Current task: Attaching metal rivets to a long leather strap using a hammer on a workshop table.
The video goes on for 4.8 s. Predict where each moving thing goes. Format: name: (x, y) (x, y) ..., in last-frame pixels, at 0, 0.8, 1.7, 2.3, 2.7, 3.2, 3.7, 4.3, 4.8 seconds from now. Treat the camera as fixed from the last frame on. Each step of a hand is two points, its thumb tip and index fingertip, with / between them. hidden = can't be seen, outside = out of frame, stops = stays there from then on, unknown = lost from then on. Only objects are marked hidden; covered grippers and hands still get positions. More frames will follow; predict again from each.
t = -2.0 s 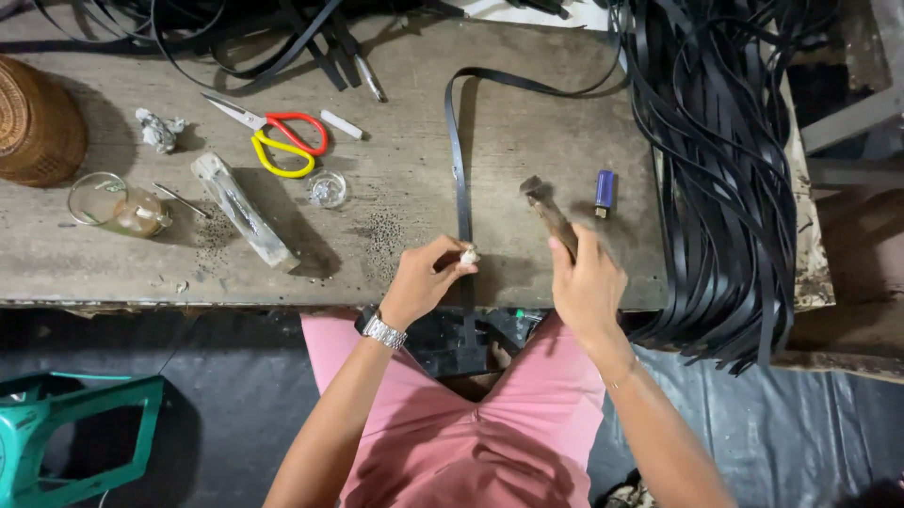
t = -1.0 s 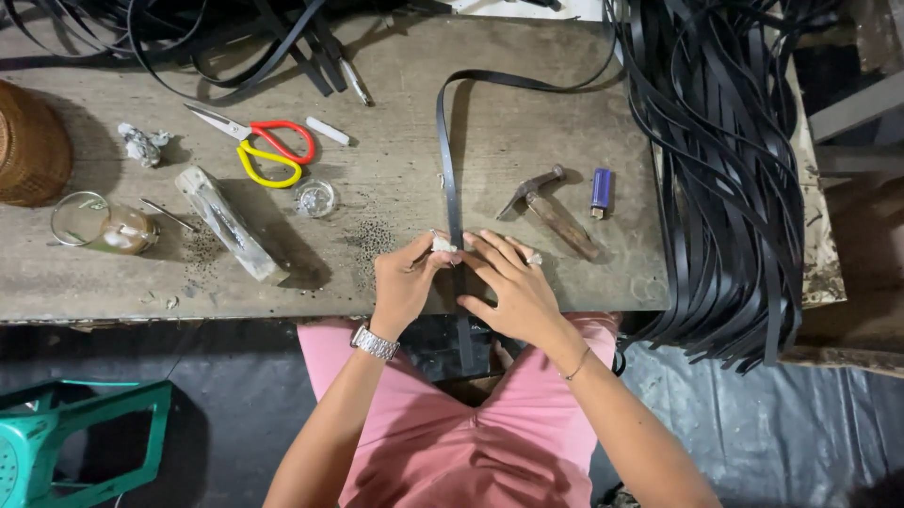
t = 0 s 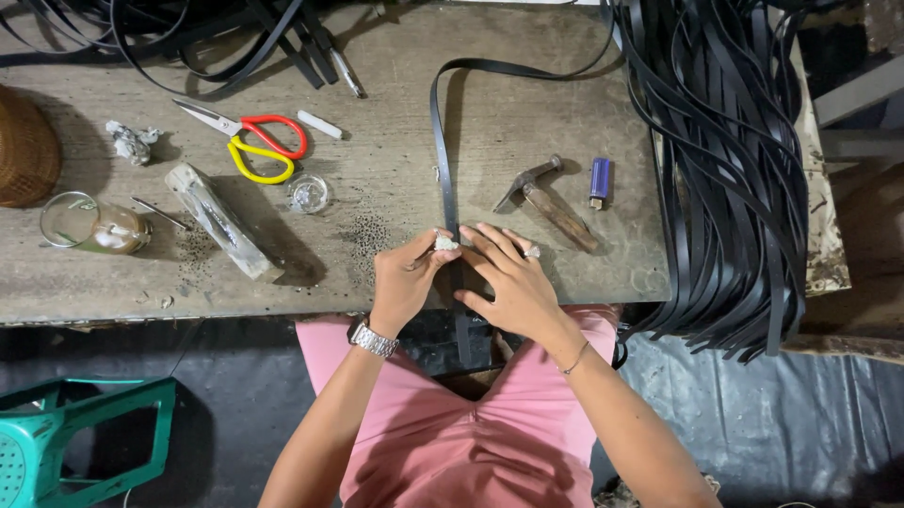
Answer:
wooden-handled hammer: (545, 202) (551, 202) (542, 207) (549, 199) (549, 199) (549, 199) (549, 199) (548, 198) (492, 258)
left hand: (456, 250)/(451, 229) (462, 261)/(455, 237) (459, 261)/(456, 238) (434, 241)/(437, 229) (444, 243)/(437, 220) (450, 246)/(444, 224) (450, 250)/(444, 227) (448, 255)/(446, 230) (451, 259)/(456, 237)
right hand: (453, 295)/(460, 250) (550, 223)/(564, 218) (541, 238)/(562, 212) (445, 280)/(451, 242) (448, 292)/(455, 251) (452, 291)/(459, 252) (453, 291)/(460, 250) (551, 222)/(569, 208) (503, 287)/(515, 276)

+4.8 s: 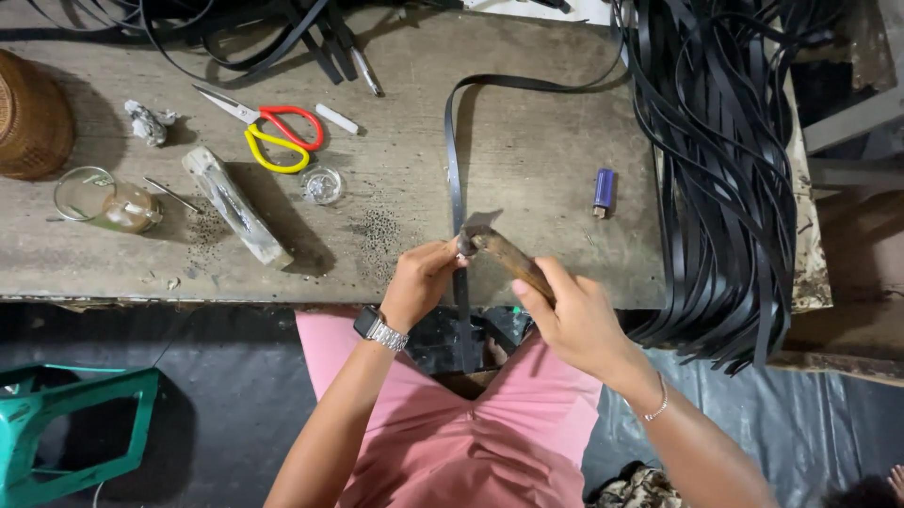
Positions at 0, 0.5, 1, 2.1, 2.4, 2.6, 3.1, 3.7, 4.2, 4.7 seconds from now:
wooden-handled hammer: (508, 255) (527, 236) (550, 206) (550, 206) (549, 205) (549, 200) (517, 241) (552, 203) stops
metal punch with white wrapped top: (462, 257) (462, 252) (465, 254) (451, 237) (461, 249) (462, 247) (462, 247) (462, 249) (433, 229) (447, 234)
left hand: (461, 258)/(467, 236) (461, 257)/(466, 236) (464, 258)/(467, 242) (456, 243)/(455, 222) (464, 252)/(462, 229) (465, 254)/(466, 230) (464, 255)/(466, 227) (464, 254)/(464, 228) (434, 231)/(430, 209) (453, 241)/(449, 217)
right hand: (516, 285)/(527, 275) (532, 270)/(542, 279) (482, 263)/(482, 229) (454, 285)/(464, 243) (546, 230)/(569, 208) (553, 221)/(570, 215) (521, 275)/(534, 273) (552, 231)/(572, 216) (456, 278)/(459, 236) (456, 282)/(463, 246)

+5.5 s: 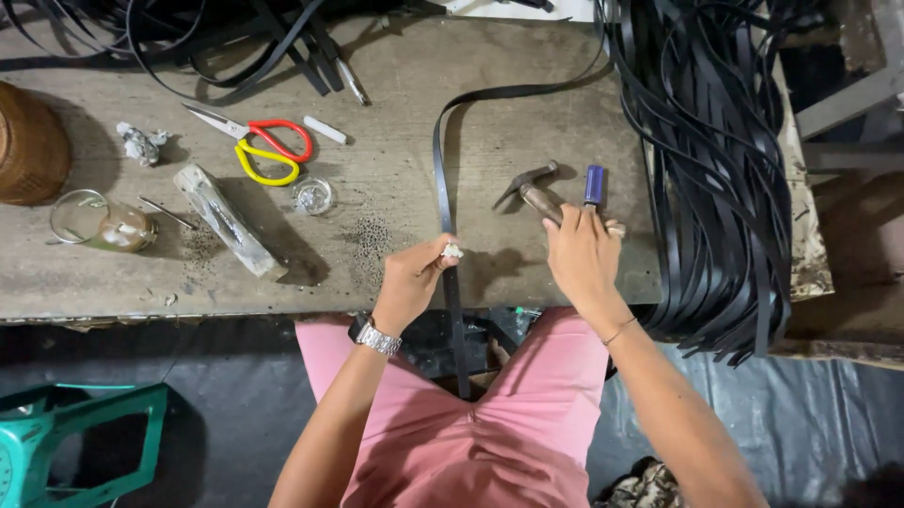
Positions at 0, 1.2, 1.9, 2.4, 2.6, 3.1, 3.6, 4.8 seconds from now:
wooden-handled hammer: (542, 203) (532, 204) (537, 206) (537, 206) (537, 206) (526, 222) (502, 244) (535, 214)
metal punch with white wrapped top: (452, 251) (451, 253) (433, 234) (440, 238) (442, 243) (449, 250) (453, 252) (435, 234)
left hand: (453, 255)/(451, 228) (455, 258)/(450, 231) (438, 239)/(431, 218) (446, 243)/(442, 223) (449, 250)/(441, 224) (454, 258)/(449, 232) (453, 260)/(453, 235) (438, 242)/(429, 217)
right hand: (543, 222)/(566, 209) (539, 224)/(552, 205) (445, 288)/(449, 250) (445, 288)/(454, 254) (459, 269)/(475, 255) (533, 251)/(539, 249) (509, 276)/(516, 271) (445, 292)/(451, 249)

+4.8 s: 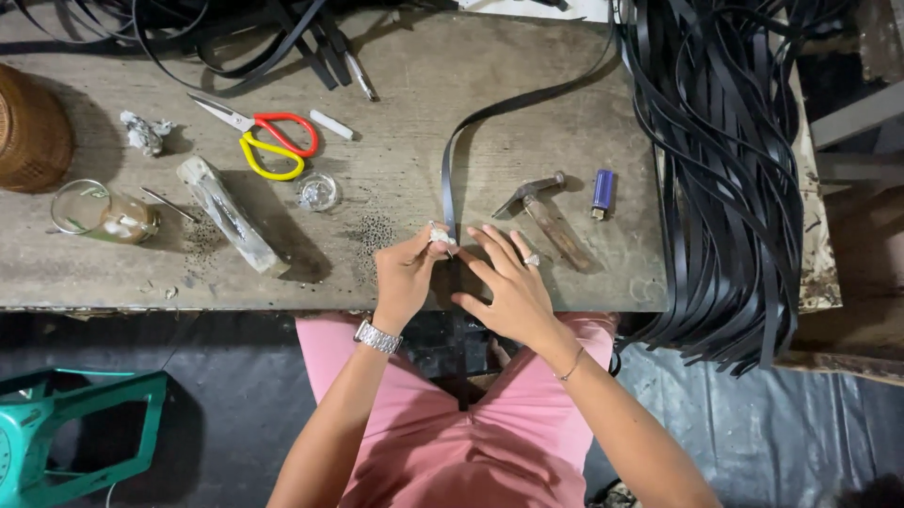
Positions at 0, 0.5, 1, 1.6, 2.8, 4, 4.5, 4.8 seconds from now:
wooden-handled hammer: (544, 217) (544, 217) (547, 211) (531, 248) (544, 210) (523, 228) (492, 241) (531, 208)
metal punch with white wrapped top: (441, 236) (445, 241) (453, 252) (459, 254) (438, 230) (452, 243) stops
left hand: (444, 243)/(436, 218) (450, 248)/(445, 223) (456, 257)/(453, 231) (461, 260)/(457, 236) (439, 234)/(429, 215) (458, 255)/(453, 225) stops
right hand: (450, 295)/(457, 251) (451, 297)/(461, 257) (544, 232)/(562, 224) (527, 281)/(533, 257) (444, 285)/(454, 240) (516, 258)/(529, 262) (494, 269)/(506, 261) (528, 231)/(549, 213)

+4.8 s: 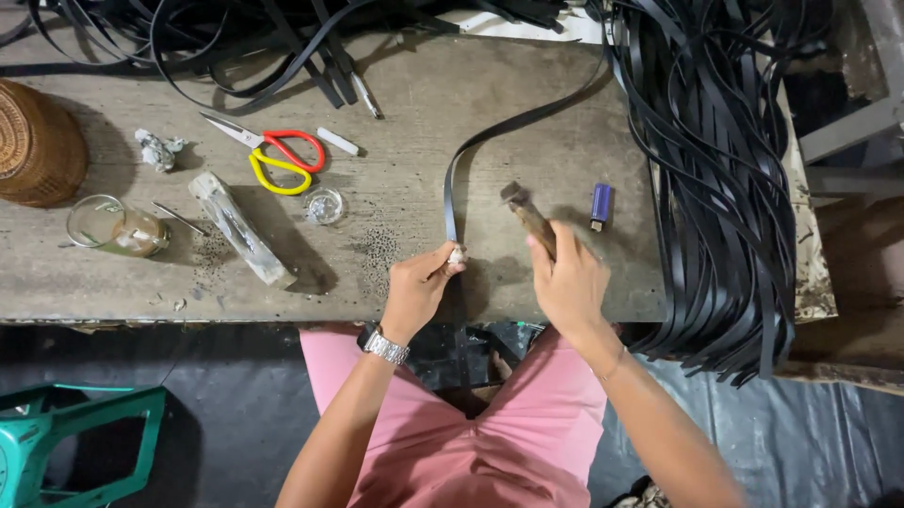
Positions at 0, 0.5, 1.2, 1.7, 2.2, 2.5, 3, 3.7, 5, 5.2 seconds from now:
wooden-handled hammer: (531, 219) (531, 221) (531, 221) (531, 221) (527, 231) (515, 252) (531, 224) (538, 223) stops
metal punch with white wrapped top: (456, 257) (444, 245) (449, 249) (453, 258) (460, 262) (460, 262) (458, 261) (423, 239) (451, 254) (453, 256)
left hand: (461, 264)/(455, 238) (448, 253)/(448, 237) (454, 256)/(444, 233) (459, 266)/(451, 241) (465, 270)/(462, 244) (463, 273)/(462, 248) (460, 270)/(457, 247) (422, 242)/(425, 228) (452, 260)/(449, 235) (454, 262)/(451, 237)
right hand: (529, 240)/(549, 223) (453, 284)/(457, 246) (457, 302)/(463, 265) (504, 254)/(516, 234) (523, 266)/(533, 275) (516, 283)/(523, 273) (532, 254)/(553, 231) (453, 300)/(458, 261) (540, 235)/(561, 227) (535, 243)/(551, 242)

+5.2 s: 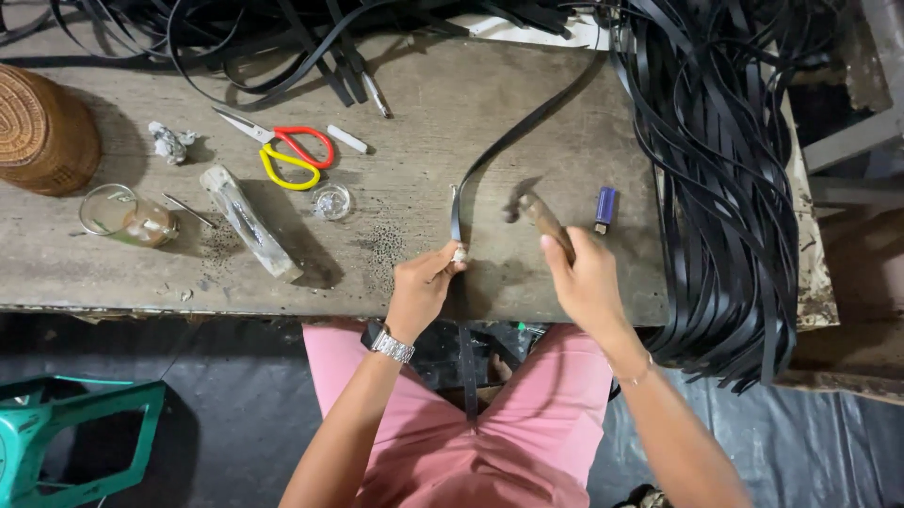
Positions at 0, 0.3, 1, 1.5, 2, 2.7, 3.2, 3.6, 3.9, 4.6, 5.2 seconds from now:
wooden-handled hammer: (544, 219) (504, 258) (549, 213) (549, 224) stops
long black leather strap: (458, 192) (458, 192) (458, 192) (454, 200) (462, 235) (496, 232) (506, 231) (509, 231) (531, 225) (563, 216) (567, 221)
metal punch with white wrapped top: (459, 255) (463, 263) (461, 258) (397, 236) (417, 326) (439, 340) (434, 338) (434, 338) (427, 327) (460, 320) (500, 298)
left hand: (459, 262)/(458, 236) (459, 264)/(462, 242) (460, 263)/(459, 238) (394, 237)/(407, 230) (421, 330)/(435, 334) (475, 344)/(449, 348) (465, 340)/(446, 345) (463, 340)/(448, 343) (453, 327)/(446, 332) (470, 320)/(465, 277) (504, 308)/(498, 293)
right hand: (540, 245)/(557, 244) (515, 283)/(516, 279) (549, 238)/(566, 222) (451, 298)/(466, 253) (474, 292)/(479, 285) (501, 281)/(497, 274) (493, 269)/(502, 269) (502, 266)/(508, 258) (517, 261)/(515, 254) (605, 242)/(558, 243) (595, 257)/(568, 252)

